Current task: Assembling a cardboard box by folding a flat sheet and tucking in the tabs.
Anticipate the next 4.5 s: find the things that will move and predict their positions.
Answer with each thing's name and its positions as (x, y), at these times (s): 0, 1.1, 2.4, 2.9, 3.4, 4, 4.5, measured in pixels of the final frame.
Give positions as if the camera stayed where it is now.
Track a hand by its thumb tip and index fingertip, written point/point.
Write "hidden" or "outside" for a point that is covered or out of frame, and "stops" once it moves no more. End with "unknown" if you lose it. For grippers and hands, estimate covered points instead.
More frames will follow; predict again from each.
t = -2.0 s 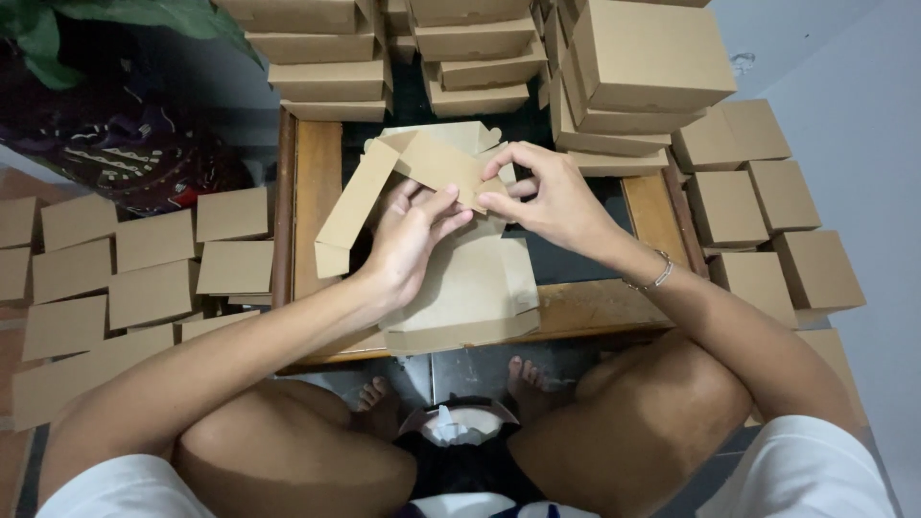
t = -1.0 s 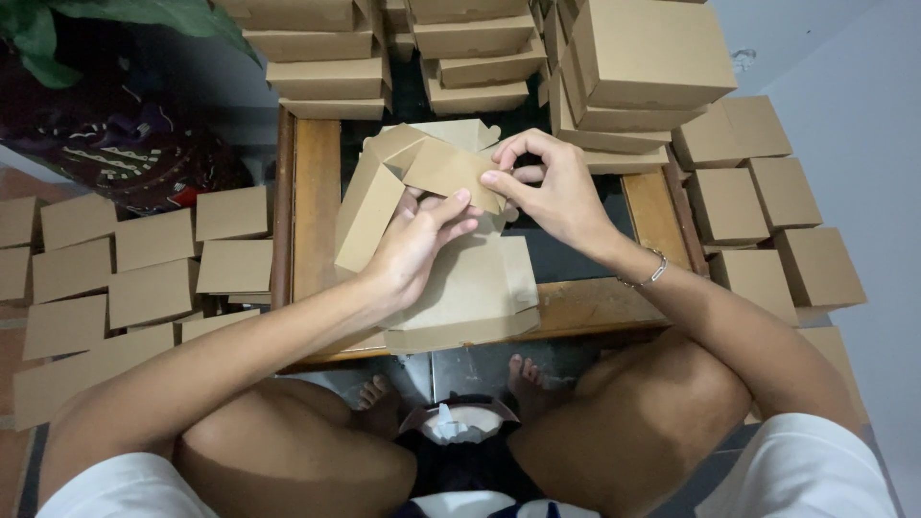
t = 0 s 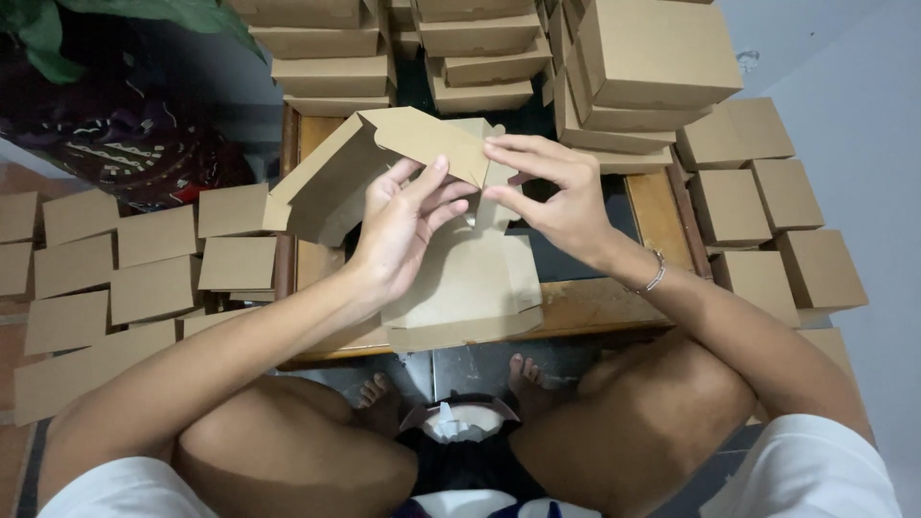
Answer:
partly folded brown cardboard box: (389, 165) (379, 171) (415, 156) (408, 160) (415, 167) (425, 257) (425, 273)
left hand: (442, 158)/(448, 153) (446, 169)/(455, 171) (495, 275)/(477, 212) (467, 246)/(469, 230) (465, 213)/(471, 205) (437, 162)/(462, 158) (467, 196)/(481, 174)
right hand: (482, 187)/(484, 147) (478, 200)/(467, 172) (514, 155)/(523, 135) (500, 161)/(493, 157) (508, 155)/(486, 153) (489, 168)/(478, 143) (489, 171)/(477, 162)

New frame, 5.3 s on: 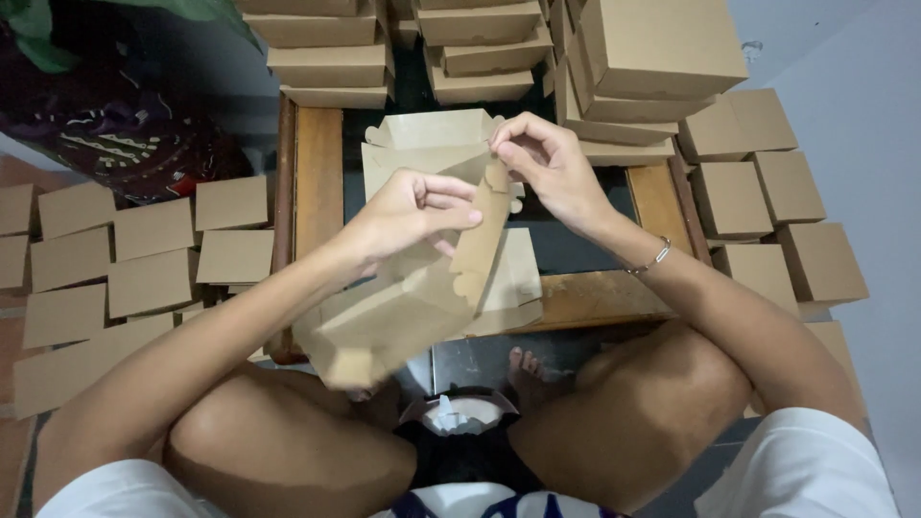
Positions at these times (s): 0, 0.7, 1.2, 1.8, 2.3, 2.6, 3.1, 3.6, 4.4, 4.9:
partly folded brown cardboard box: (417, 281) (442, 231) (404, 156) (451, 164) (453, 169) (454, 169) (454, 166) (453, 177) (437, 231) (438, 234)
left hand: (472, 219)/(482, 199) (450, 157)/(447, 138) (463, 171)/(462, 164) (460, 175)/(465, 139) (463, 176)/(462, 129) (463, 178)/(464, 133) (473, 179)/(472, 133) (448, 164)/(445, 122) (438, 156)/(449, 134) (456, 169)/(468, 152)
right hand: (497, 144)/(493, 149) (471, 149)/(474, 113) (463, 156)/(466, 122) (469, 155)/(490, 151) (475, 147)/(494, 148) (478, 144)/(495, 149) (482, 137)/(500, 141) (486, 148)/(501, 142) (484, 149)/(485, 140) (481, 147)/(483, 131)

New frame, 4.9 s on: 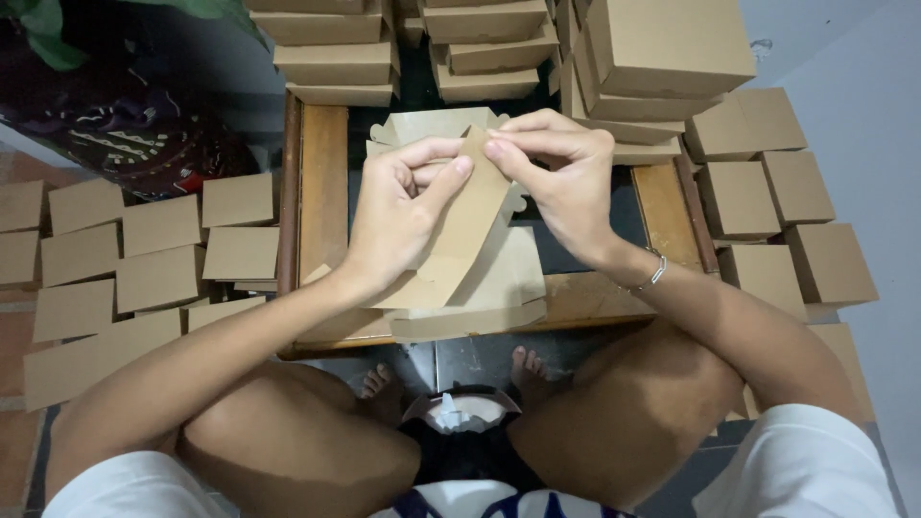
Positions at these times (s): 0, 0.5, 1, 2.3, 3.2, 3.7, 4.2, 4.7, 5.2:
partly folded brown cardboard box: (443, 233) (447, 236) (447, 216) (438, 197) (449, 190) (450, 186) stops
left hand: (462, 168)/(474, 151) (465, 169)/(480, 140) (468, 177)/(483, 155) (451, 160)/(454, 144) (458, 159)/(472, 150) (456, 165)/(465, 151) (460, 172)/(467, 160) (458, 166)/(467, 145) (442, 149)/(455, 140)
right hand: (488, 146)/(489, 130) (496, 138)/(486, 123) (495, 158)/(491, 143) (466, 187)/(459, 161) (481, 172)/(491, 166) (485, 176)/(498, 154) (488, 166)/(515, 160) (493, 163)/(507, 134) (509, 149)/(488, 109)

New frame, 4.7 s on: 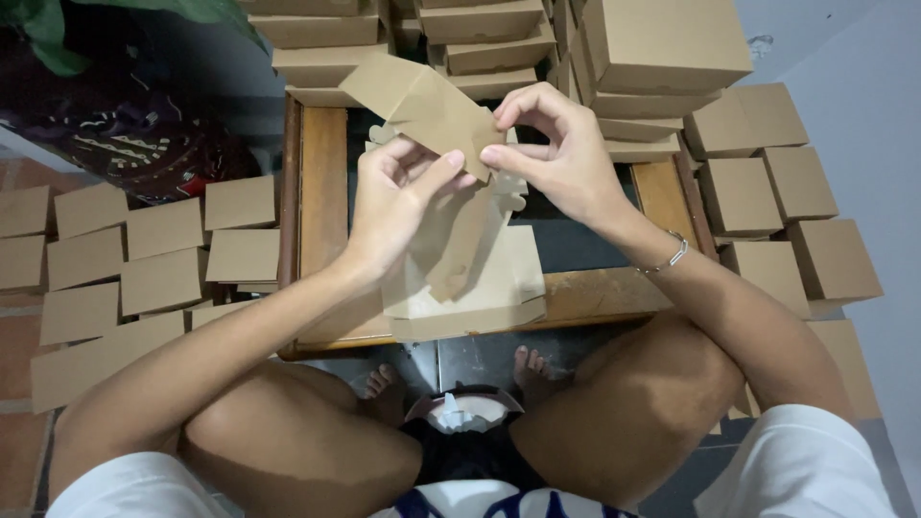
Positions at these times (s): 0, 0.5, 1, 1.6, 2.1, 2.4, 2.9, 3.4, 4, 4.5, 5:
partly folded brown cardboard box: (449, 173) (449, 177) (445, 176) (447, 190) (430, 145) (413, 153) (422, 147) (416, 174) (431, 191) (434, 183) (441, 177)
left hand: (455, 163)/(464, 142) (438, 146)/(451, 137) (448, 159)/(461, 162) (448, 149)/(465, 172) (446, 153)/(462, 164) (476, 196)/(483, 195) (434, 217)/(433, 205) (461, 210)/(484, 164) (465, 193)/(476, 166) (453, 194)/(469, 146) (454, 204)/(471, 138)
right hand: (490, 160)/(503, 130) (505, 146)/(484, 105) (488, 172)/(478, 108) (486, 145)/(463, 127) (460, 190)/(472, 94) (515, 141)/(460, 109) (515, 122)/(481, 91) (474, 172)/(468, 113) (487, 146)/(457, 135) (482, 153)/(457, 142) (473, 164)/(464, 133)

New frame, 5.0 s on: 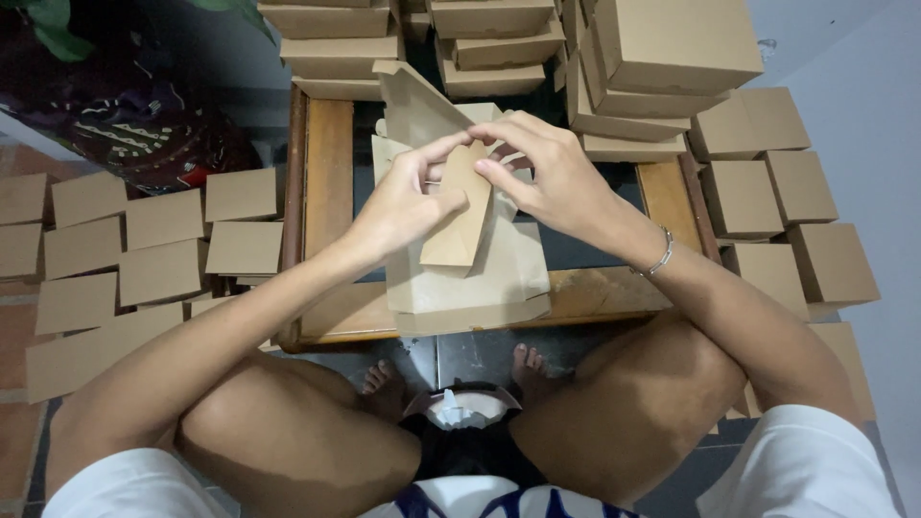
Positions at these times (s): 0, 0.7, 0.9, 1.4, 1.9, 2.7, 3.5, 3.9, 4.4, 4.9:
partly folded brown cardboard box: (446, 173) (451, 169) (445, 167) (433, 167) (434, 172) (359, 137) (385, 146) (407, 159) (423, 159) (433, 168)
left hand: (459, 200)/(477, 134) (459, 194)/(457, 148) (466, 183)/(461, 148) (452, 162)/(464, 152) (459, 159)/(458, 149) (433, 177)/(444, 145) (459, 186)/(468, 182) (467, 185)/(473, 184) (469, 177)/(464, 173) (470, 173)/(463, 164)
right hand: (479, 161)/(470, 129) (472, 180)/(492, 137) (476, 169)/(475, 131) (486, 158)/(470, 140) (483, 162)/(469, 147) (470, 155)/(466, 107) (457, 155)/(474, 139) (469, 152)/(491, 140) (478, 144)/(496, 139) (479, 145)/(504, 123)

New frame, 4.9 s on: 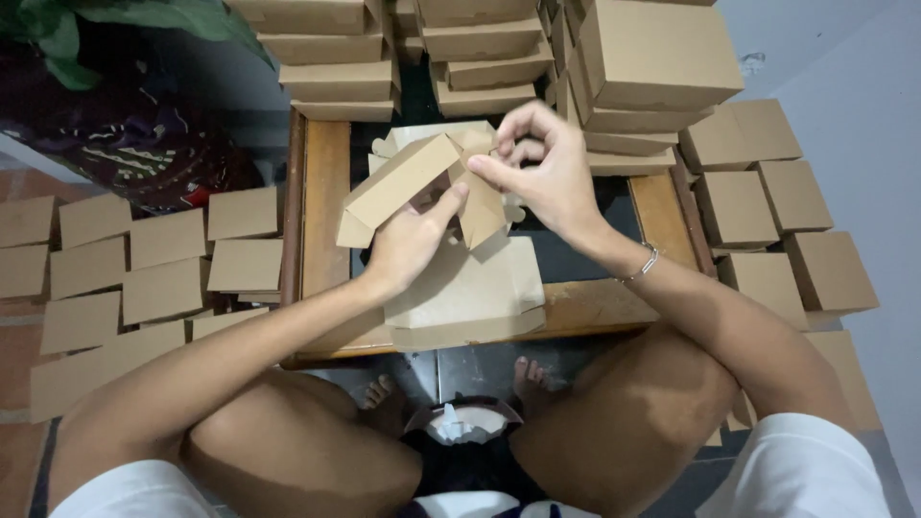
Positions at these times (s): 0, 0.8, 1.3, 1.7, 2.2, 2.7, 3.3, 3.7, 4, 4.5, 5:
partly folded brown cardboard box: (429, 184) (421, 176) (415, 190) (413, 193) (410, 194) (411, 194) (411, 197) (410, 183) (409, 180) (398, 169) (402, 163)
left hand: (465, 188)/(459, 179) (443, 166)/(441, 148) (452, 185)/(459, 157) (451, 185)/(456, 156) (444, 183)/(455, 159) (440, 185)/(450, 163) (444, 183)/(455, 161) (422, 159)/(426, 139) (429, 163)/(435, 145) (438, 167)/(452, 176) (456, 169)/(469, 146)
right hand: (472, 161)/(496, 140) (471, 162)/(472, 134) (471, 163)/(473, 143) (473, 165)/(471, 148) (472, 168)/(470, 151) (470, 172)/(469, 150) (470, 178)/(470, 154) (449, 224)/(454, 132) (445, 230)/(448, 139) (462, 190)/(462, 172) (466, 170)/(469, 138)

